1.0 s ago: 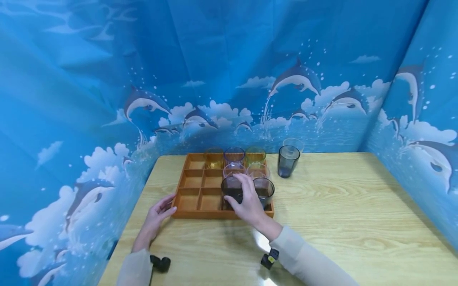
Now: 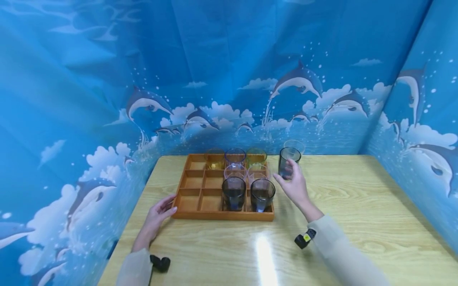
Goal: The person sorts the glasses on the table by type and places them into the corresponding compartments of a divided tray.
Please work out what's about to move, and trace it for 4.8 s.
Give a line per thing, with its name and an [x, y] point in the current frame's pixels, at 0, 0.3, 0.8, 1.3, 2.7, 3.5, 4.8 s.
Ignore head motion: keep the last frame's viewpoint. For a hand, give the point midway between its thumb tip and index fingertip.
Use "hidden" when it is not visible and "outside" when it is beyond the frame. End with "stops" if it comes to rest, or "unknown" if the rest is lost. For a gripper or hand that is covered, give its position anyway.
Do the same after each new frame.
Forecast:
dark smoky glass tumbler: [288, 162] [288, 162] [288, 162] [289, 163] [282, 160] [244, 158] [208, 186]
right hand: [280, 166] [290, 162] [292, 156] [290, 155] [284, 154] [245, 153] [204, 182]

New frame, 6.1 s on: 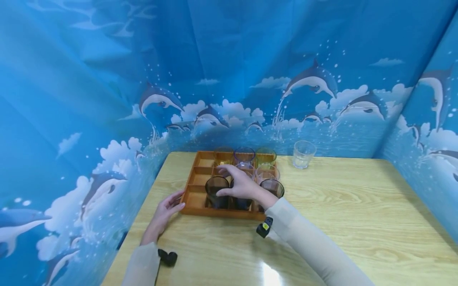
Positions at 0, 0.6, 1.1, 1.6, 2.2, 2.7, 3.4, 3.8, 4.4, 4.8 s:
right hand: [216, 180] [235, 170] [268, 158] [294, 153] [311, 146] [309, 147] unknown

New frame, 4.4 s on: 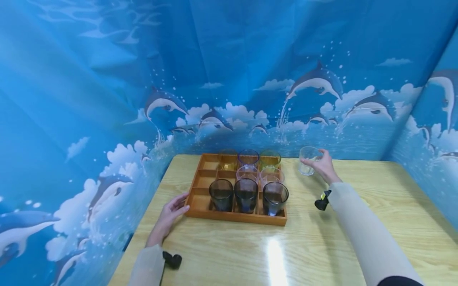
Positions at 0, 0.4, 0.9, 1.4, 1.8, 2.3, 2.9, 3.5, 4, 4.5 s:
clear glass tumbler: [308, 160] [308, 164] [307, 170] [304, 176] [304, 176] [301, 178] [298, 177] [296, 163] [285, 153] [266, 150]
right hand: [312, 154] [312, 157] [309, 163] [306, 169] [305, 170] [302, 171] [299, 170] [296, 156] [286, 146] [267, 143]

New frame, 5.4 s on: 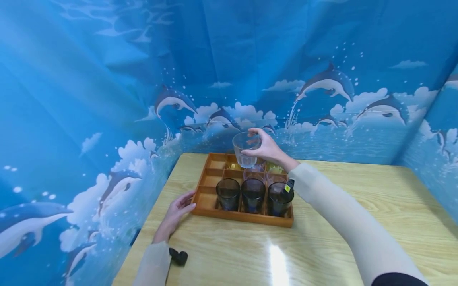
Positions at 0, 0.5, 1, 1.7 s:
clear glass tumbler: [246, 149] [236, 158] [232, 168] [233, 174]
right hand: [244, 141] [232, 150] [228, 163] [231, 158]

